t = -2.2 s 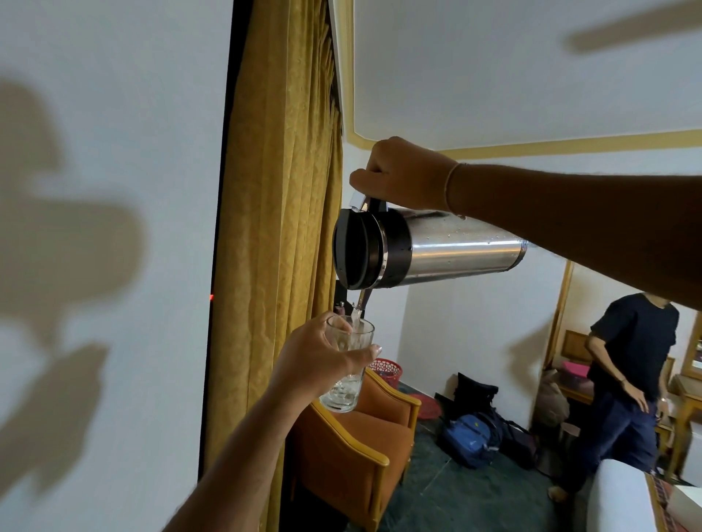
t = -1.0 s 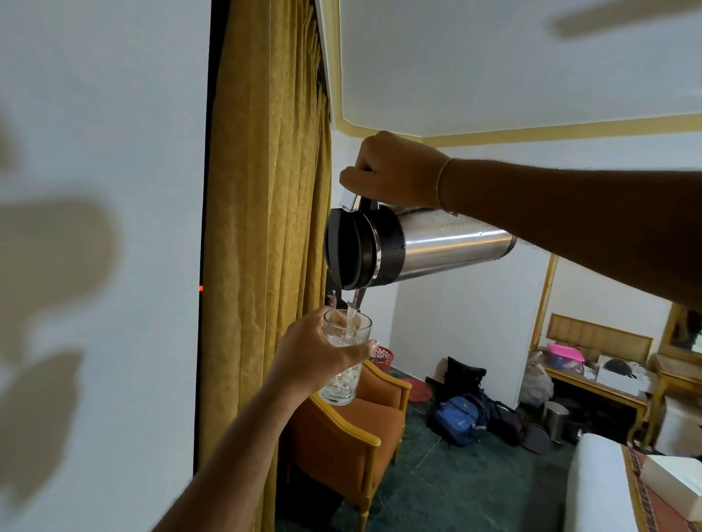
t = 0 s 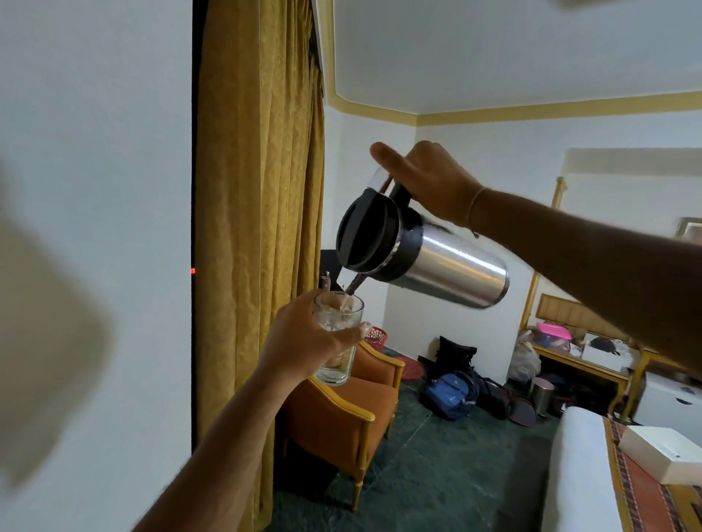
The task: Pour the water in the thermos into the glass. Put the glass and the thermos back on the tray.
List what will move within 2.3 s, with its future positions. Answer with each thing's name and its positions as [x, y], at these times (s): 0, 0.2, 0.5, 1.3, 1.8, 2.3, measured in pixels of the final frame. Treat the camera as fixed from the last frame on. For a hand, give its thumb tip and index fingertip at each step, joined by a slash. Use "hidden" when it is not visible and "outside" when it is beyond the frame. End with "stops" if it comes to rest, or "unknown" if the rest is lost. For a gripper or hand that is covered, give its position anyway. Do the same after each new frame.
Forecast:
clear drinking glass: [336, 338] [334, 347] [322, 395] outside outside outside
steel thermos with black lid: [423, 255] [412, 287] [409, 379] outside outside outside
left hand: [368, 324]/[346, 307] [364, 336]/[338, 317] [349, 390]/[320, 361] outside outside outside
right hand: [379, 146]/[419, 192] [446, 168]/[432, 229] [479, 305]/[444, 321] outside outside outside

